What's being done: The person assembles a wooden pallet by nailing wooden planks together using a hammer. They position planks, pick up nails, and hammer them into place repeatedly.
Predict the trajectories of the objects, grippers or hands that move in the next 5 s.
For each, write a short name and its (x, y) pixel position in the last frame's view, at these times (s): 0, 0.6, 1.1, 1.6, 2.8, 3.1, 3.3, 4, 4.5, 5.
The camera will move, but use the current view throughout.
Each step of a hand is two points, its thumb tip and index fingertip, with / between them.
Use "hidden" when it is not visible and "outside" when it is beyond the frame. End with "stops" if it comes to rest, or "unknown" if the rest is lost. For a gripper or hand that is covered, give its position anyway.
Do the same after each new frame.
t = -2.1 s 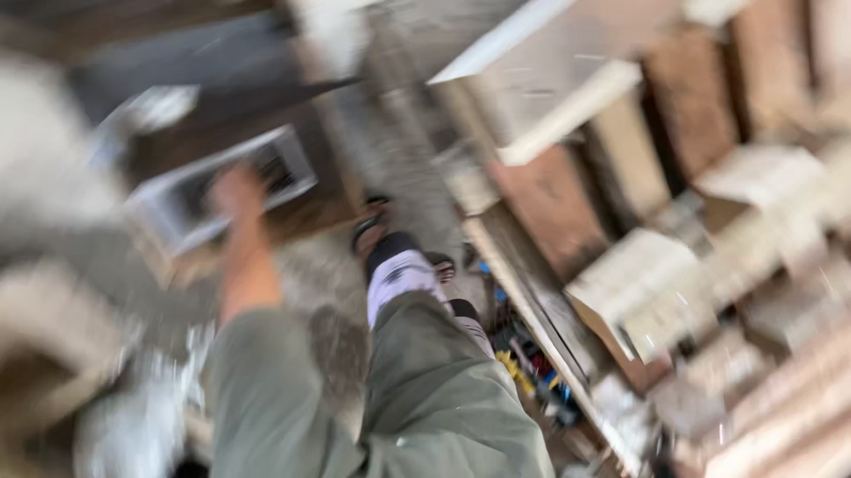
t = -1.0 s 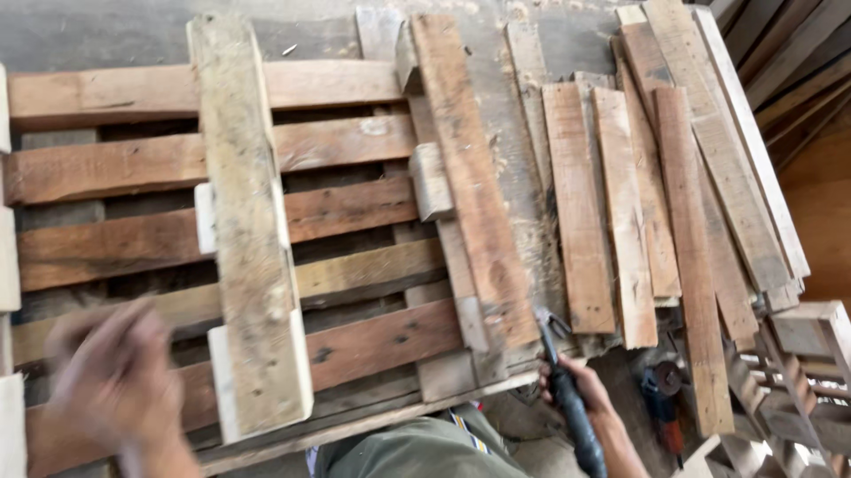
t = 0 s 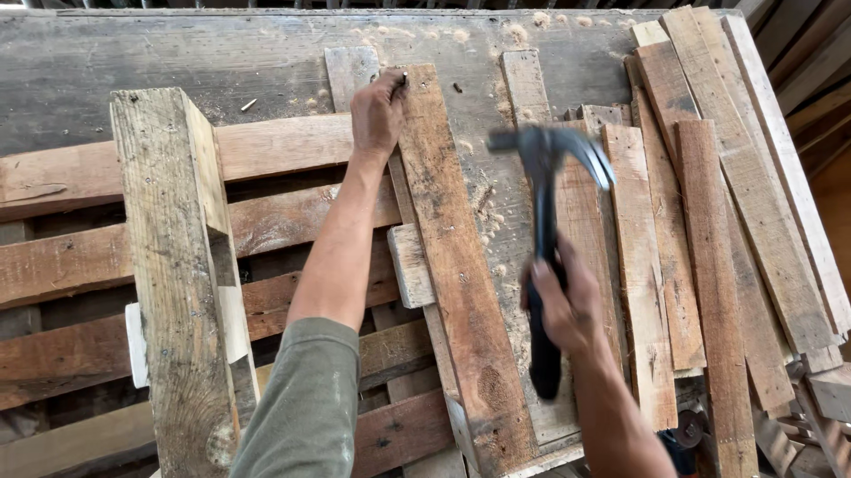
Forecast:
black claw hammer: (545, 232) (476, 106) (524, 87) (573, 102) (501, 137) (489, 128) (521, 116) (456, 170) (446, 167) (481, 267)
left hand: (405, 83)/(410, 84) (410, 103)/(398, 82) (439, 204)/(397, 184) (426, 196)/(394, 177) (412, 193)/(396, 176) (416, 195)/(405, 180) (417, 195)/(401, 179) (418, 192)/(396, 173) (420, 189)/(401, 171) (420, 206)/(414, 192)
right hand: (540, 263)/(539, 228) (479, 132)/(485, 92) (522, 107)/(540, 61) (562, 115)/(578, 67) (483, 120)/(483, 117) (516, 105)/(507, 101) (477, 121)/(490, 101) (454, 154)/(464, 161) (456, 150)/(467, 157) (492, 259)/(501, 266)

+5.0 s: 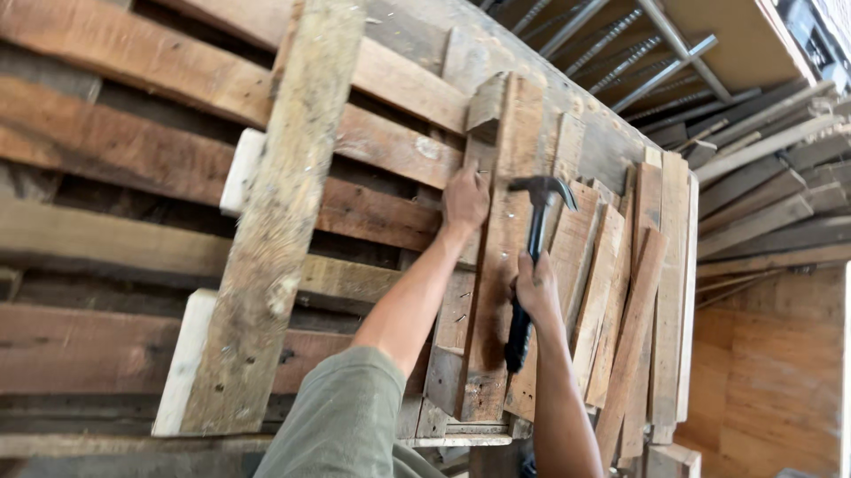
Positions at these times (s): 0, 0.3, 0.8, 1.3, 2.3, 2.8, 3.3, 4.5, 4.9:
black claw hammer: (533, 252) (547, 259) (443, 302) outside outside outside stops
wooden pallet: (279, 193) (279, 193) (279, 193) (279, 193) (279, 193) (279, 193) (279, 193) (197, 181) (262, 154)
left hand: (482, 183)/(477, 169) (472, 267)/(461, 233) (442, 421)/(414, 359) outside outside outside (175, 349)/(174, 281) outside/(68, 182) (60, 72)/(203, 72)
right hand: (524, 254)/(526, 263) (532, 259)/(531, 271) (430, 316)/(434, 314) outside/(289, 463) (237, 435)/(251, 415) (316, 429)/(327, 421) (376, 380)/(423, 347) (491, 439)/(524, 416) (552, 398)/(578, 380)

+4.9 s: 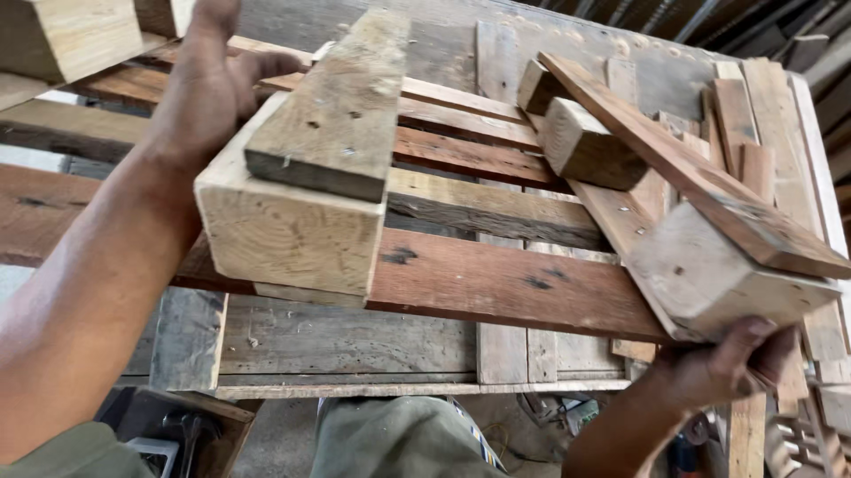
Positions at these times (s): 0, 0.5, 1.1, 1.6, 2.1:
wooden pallet: (352, 166) (344, 159) (309, 176) (428, 166) (447, 30)
left hand: outside/(302, 67) (197, 14)/(285, 74) (64, 341)/(52, 267) unknown
right hand: (756, 315)/(780, 292) (764, 315)/(795, 293) (754, 342)/(801, 329) outside outside

